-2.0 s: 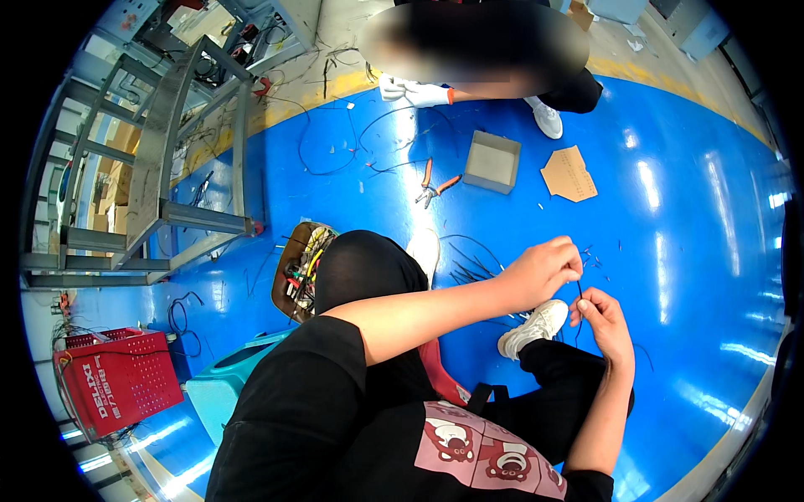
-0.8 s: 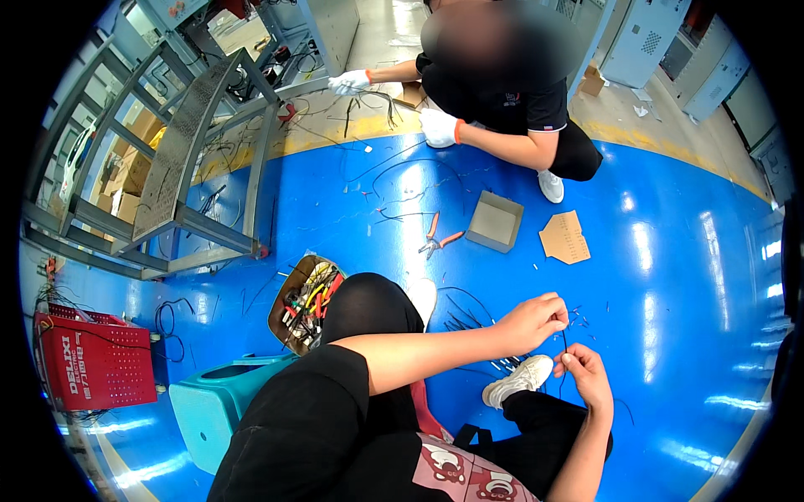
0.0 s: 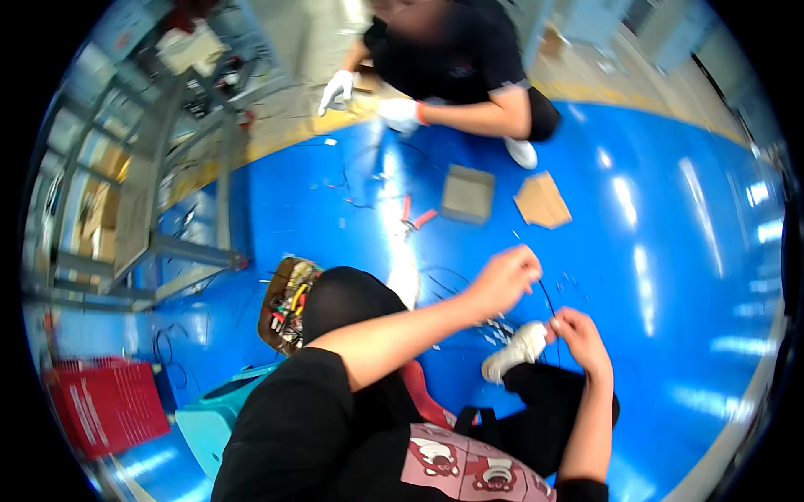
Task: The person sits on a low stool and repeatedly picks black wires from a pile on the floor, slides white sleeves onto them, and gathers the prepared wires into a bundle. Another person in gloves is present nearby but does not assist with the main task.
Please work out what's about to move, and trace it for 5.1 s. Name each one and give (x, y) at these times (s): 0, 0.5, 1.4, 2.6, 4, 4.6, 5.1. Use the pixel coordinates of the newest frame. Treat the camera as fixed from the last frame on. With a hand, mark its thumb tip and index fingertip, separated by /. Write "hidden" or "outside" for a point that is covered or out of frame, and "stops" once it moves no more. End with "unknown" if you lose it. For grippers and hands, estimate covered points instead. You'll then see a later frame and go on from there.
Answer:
single black wire: (551, 311) (574, 331) (583, 385) (590, 278) (556, 284) stops
small white sleeve: hidden hidden hidden (525, 251) (535, 262) (533, 268) (538, 270)
left hand: (539, 273)/(535, 274) (525, 243)/(525, 245) (425, 289)/(426, 281) (524, 252)/(525, 249) (536, 261)/(535, 262) (534, 265)/(533, 266) (541, 270)/(539, 271)
right hand: (553, 321)/(550, 331) (571, 336)/(565, 328) (570, 388)/(578, 388) (590, 263)/(585, 254) (559, 289)/(557, 283) (559, 291)/(557, 285) (555, 292)/(554, 289)

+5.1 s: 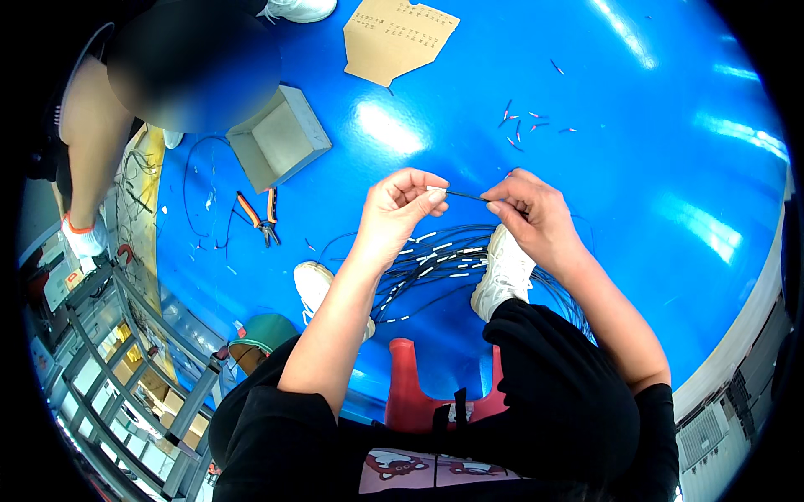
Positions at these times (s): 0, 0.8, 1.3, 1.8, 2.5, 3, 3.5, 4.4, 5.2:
single black wire: (490, 201) (505, 194) (514, 190) (509, 191) (506, 194) (507, 194) (503, 195) (499, 200) (472, 197)
small white sleeve: (436, 190) (490, 187) (500, 184) (493, 184) (489, 188) (489, 186) (486, 188) (480, 194) hidden
small white sleeve: hidden hidden (423, 150) (449, 171) (432, 165) (446, 177) (441, 175) (449, 186) hidden
left hand: (442, 190)/(443, 186) (426, 169)/(425, 163) (422, 150)/(425, 151) (443, 167)/(449, 163) (424, 155)/(432, 160) (438, 170)/(444, 170) (434, 166)/(440, 171) (437, 173)/(443, 178) (460, 197)/(459, 189)
right hand: (495, 208)/(491, 202) (507, 201)/(508, 203) (516, 197)/(519, 199) (511, 198)/(515, 198) (510, 200)/(513, 202) (511, 200)/(513, 200) (508, 200)/(509, 199) (502, 208)/(505, 203) (471, 205)/(478, 206)

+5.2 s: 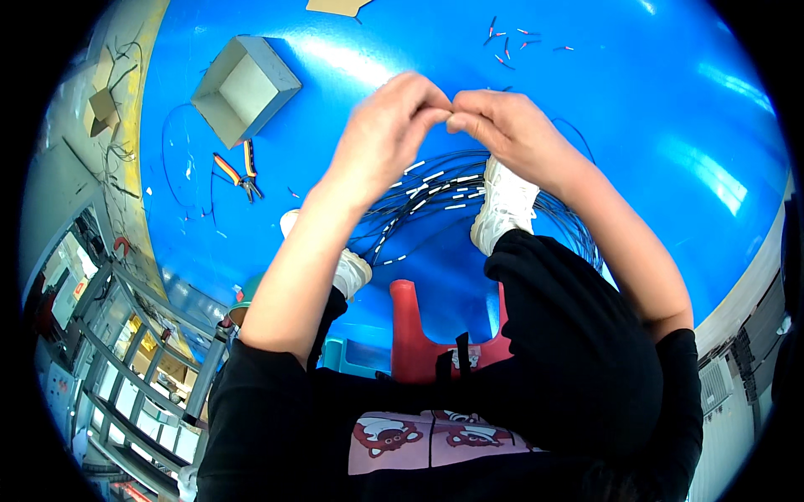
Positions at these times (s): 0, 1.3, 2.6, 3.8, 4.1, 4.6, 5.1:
single black wire: (455, 113) (462, 146) hidden hidden hidden hidden hidden
teal plastic stool: hidden hidden (355, 430) (355, 430) (355, 430) (368, 430) (374, 436)
left hand: (440, 114)/(437, 105) (359, 244)/(357, 238) (245, 465)/(236, 467) (314, 454)/(307, 457) (321, 437)/(310, 439) (338, 428)/(333, 433) (338, 427)/(334, 428)
right hand: (454, 122)/(463, 124) (475, 143)/(472, 137) unknown

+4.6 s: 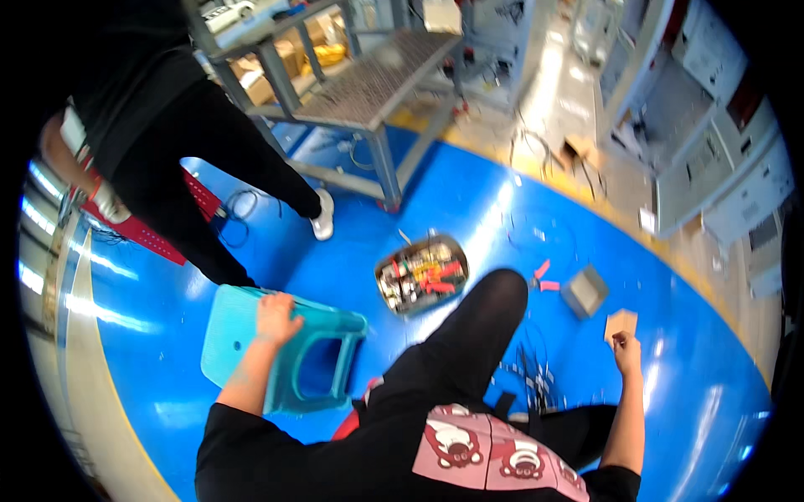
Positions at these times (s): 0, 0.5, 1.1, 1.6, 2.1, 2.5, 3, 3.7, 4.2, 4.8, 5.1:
black cable tie: hidden hidden hidden hidden hidden (393, 289) (427, 252) (609, 306) stops
left hand: (306, 318)/(296, 308) (323, 323)/(321, 317) (392, 322)/(394, 315) (405, 302)/(407, 296) (407, 304)/(410, 289) (403, 295)/(405, 291) (431, 241)/(432, 249) (613, 305)/(613, 309) (617, 273)/(622, 273) (614, 256)/(615, 264) (617, 256)/(619, 263)
right hand: (622, 340)/(621, 338) (613, 380)/(611, 378) (637, 414)/(635, 414) (634, 436)/(631, 437) (629, 457)/(626, 458) (626, 460)/(623, 461) (632, 426)/(630, 425) (609, 318)/(608, 317) (624, 382)/(621, 382) (555, 400)/(559, 396) (564, 382)/(565, 381)

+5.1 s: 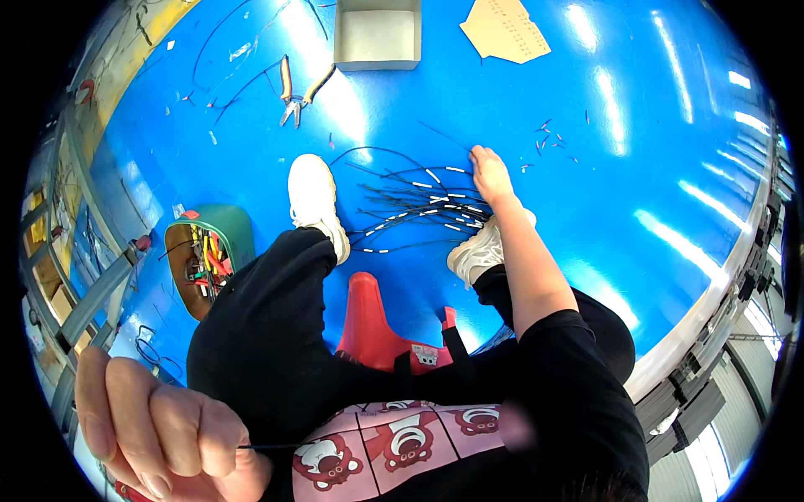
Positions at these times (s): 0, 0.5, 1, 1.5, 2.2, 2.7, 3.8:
black cable tie: (261, 447) (246, 486) outside (257, 475) hidden hidden hidden
bundle of black wires with white sleeves: (440, 207) (440, 207) (440, 207) (435, 207) (443, 202) (440, 196) (451, 166)
left hand: (84, 411)/(107, 443) (105, 465)/(125, 491) unknown
right hand: (474, 162)/(474, 158) (475, 155)/(479, 155) (524, 162)/(527, 164) (444, 189)/(447, 186) (448, 196)/(446, 190) (446, 173)/(449, 171) (438, 160)/(432, 144)

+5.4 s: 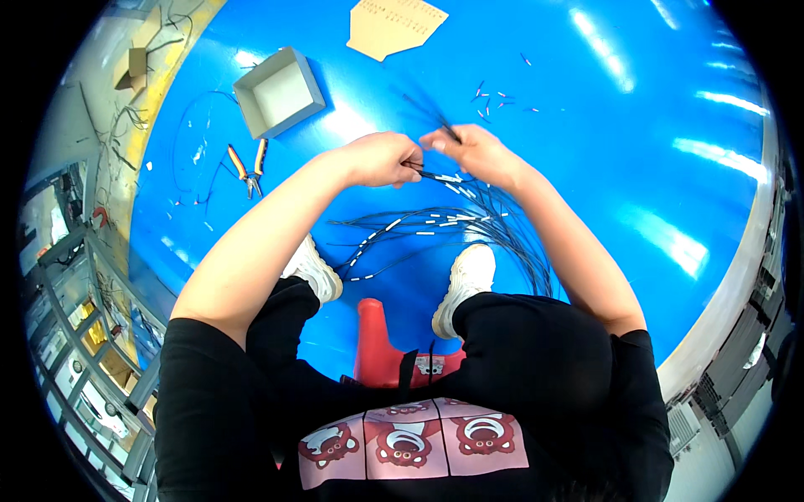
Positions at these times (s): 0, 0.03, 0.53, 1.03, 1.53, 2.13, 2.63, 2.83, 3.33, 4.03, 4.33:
bundle of black wires with white sleeves: (459, 179) (462, 182) (500, 180) (497, 177) (481, 171) stops
left hand: (415, 181)/(409, 177) (418, 179)/(411, 176) (361, 92)/(363, 80) (475, 136)/(466, 136) (473, 132)/(462, 132) (454, 117)/(449, 122) (469, 136)/(463, 139) (456, 118)/(450, 123) (467, 128)/(460, 131) (467, 141)/(463, 146) (474, 139)/(467, 133)
right hand: (433, 147)/(426, 148) (430, 164)/(424, 162) (477, 172)/(482, 181) (474, 167)/(473, 178) (462, 162)/(462, 173) (459, 157)/(473, 176) (463, 151)/(461, 170) (460, 157)/(458, 167) (464, 153)/(469, 163) (482, 136)/(469, 146) (471, 144)/(459, 170)

